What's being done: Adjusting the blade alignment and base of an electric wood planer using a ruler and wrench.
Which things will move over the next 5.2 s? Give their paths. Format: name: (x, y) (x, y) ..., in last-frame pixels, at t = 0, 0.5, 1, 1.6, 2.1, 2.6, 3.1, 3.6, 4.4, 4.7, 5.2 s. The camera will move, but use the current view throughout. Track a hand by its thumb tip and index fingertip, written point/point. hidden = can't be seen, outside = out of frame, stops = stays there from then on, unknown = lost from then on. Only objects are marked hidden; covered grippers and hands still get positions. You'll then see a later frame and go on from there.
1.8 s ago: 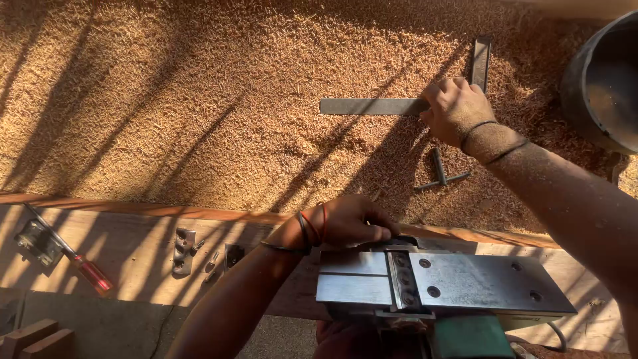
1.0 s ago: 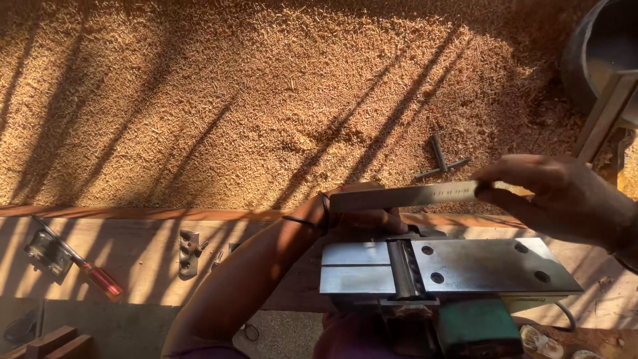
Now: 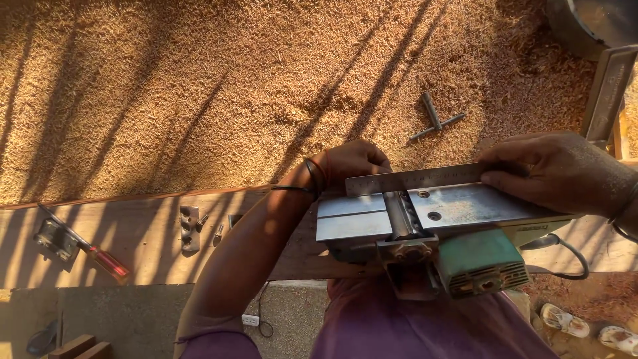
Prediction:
green electric wood planer: (439, 229) (435, 231) (431, 232) (429, 229) (431, 229) (430, 229) stops

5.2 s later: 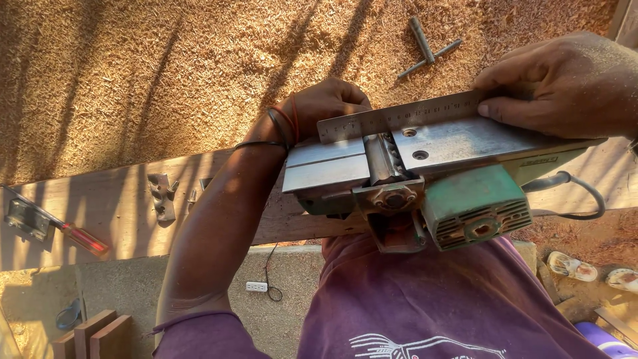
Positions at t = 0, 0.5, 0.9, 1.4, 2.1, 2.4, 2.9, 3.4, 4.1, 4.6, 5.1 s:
steel try square ruler: (453, 107) (453, 106) (455, 106) (457, 105) (459, 104) (460, 104) (461, 107) (458, 106) (476, 125) (476, 131) (474, 133)
right hand: (485, 112)/(474, 94) (487, 112)/(477, 95) (488, 114)/(478, 95) (491, 113)/(482, 94) (492, 111)/(482, 94) (493, 112)/(482, 96) (490, 118)/(480, 101) (489, 115)/(478, 100) (518, 131)/(507, 114) (517, 134)/(508, 120) (518, 134)/(504, 120)

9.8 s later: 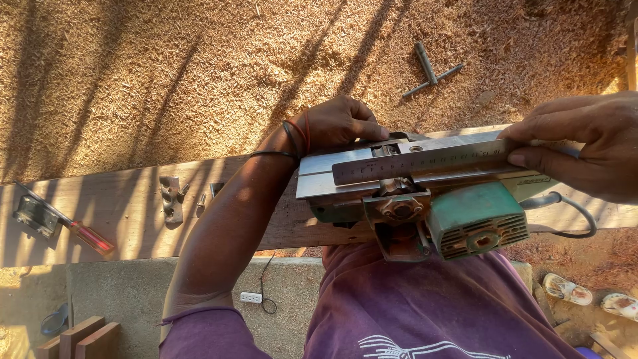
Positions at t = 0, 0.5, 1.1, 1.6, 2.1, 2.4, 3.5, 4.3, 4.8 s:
steel try square ruler: (477, 155) (477, 155) (478, 154) (500, 102) (463, 22) (459, 31) (470, 54) stops
T-handle socket wrench: (430, 72) (430, 72) (430, 72) (430, 72) (430, 72) (430, 72) (489, 85) (448, 184) (425, 168)
green electric wood planer: (431, 190) (432, 190) (432, 191) (431, 188) (442, 172) (431, 132) (431, 132) (398, 183) (385, 180)
left hand: (386, 136)/(376, 143) (392, 136)/(377, 145) (394, 136)/(371, 149) (393, 137)/(373, 148) (383, 126)/(387, 130) (367, 153)/(374, 100) (378, 127)/(377, 131) (389, 156)/(381, 162) (391, 153)/(381, 157)
right hand: (517, 156)/(506, 143) (519, 156)/(507, 143) (518, 157)/(507, 143) (529, 121)/(520, 111) (468, 36)/(472, 27) (466, 39)/(476, 30) (499, 96)/(503, 88) (463, 190)/(420, 187) (427, 184)/(417, 190)

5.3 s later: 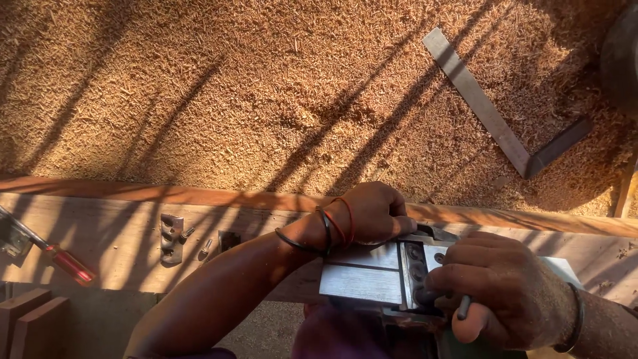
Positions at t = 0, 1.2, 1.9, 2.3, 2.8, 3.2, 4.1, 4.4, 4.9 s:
T-handle socket wrench: (465, 301) (470, 277) (444, 270) (472, 255) (452, 251) (450, 257) (476, 307) (462, 298) (470, 303)
right hand: (462, 323)/(437, 291) (479, 309)/(428, 274) (432, 284)/(428, 270) (475, 279)/(434, 252) (458, 274)/(419, 251) (460, 287)/(419, 251) (480, 335)/(436, 293) (466, 316)/(438, 293) (478, 327)/(431, 291)

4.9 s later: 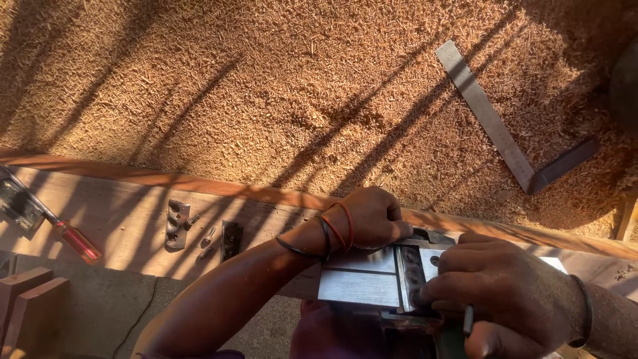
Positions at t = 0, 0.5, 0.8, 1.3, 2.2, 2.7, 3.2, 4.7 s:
T-handle socket wrench: (469, 314) (458, 178) (464, 181) stops
green electric wood planer: (419, 294) (451, 293) (455, 298) (456, 302) (456, 301) (453, 298) (444, 249) (477, 309)
left hand: (409, 234)/(393, 232) (425, 234)/(381, 230) (418, 232)/(400, 239) (424, 235)/(393, 240) (419, 235)/(395, 239) (413, 236)/(390, 239) (206, 209)/(201, 202) (308, 308)/(298, 250)
right hand: (475, 338)/(431, 301) (445, 193)/(440, 157) (513, 207)/(505, 177) (504, 273)/(499, 225) (503, 268)/(500, 225) (518, 272)/(520, 228) (521, 249)/(530, 213) (518, 321)/(513, 267)

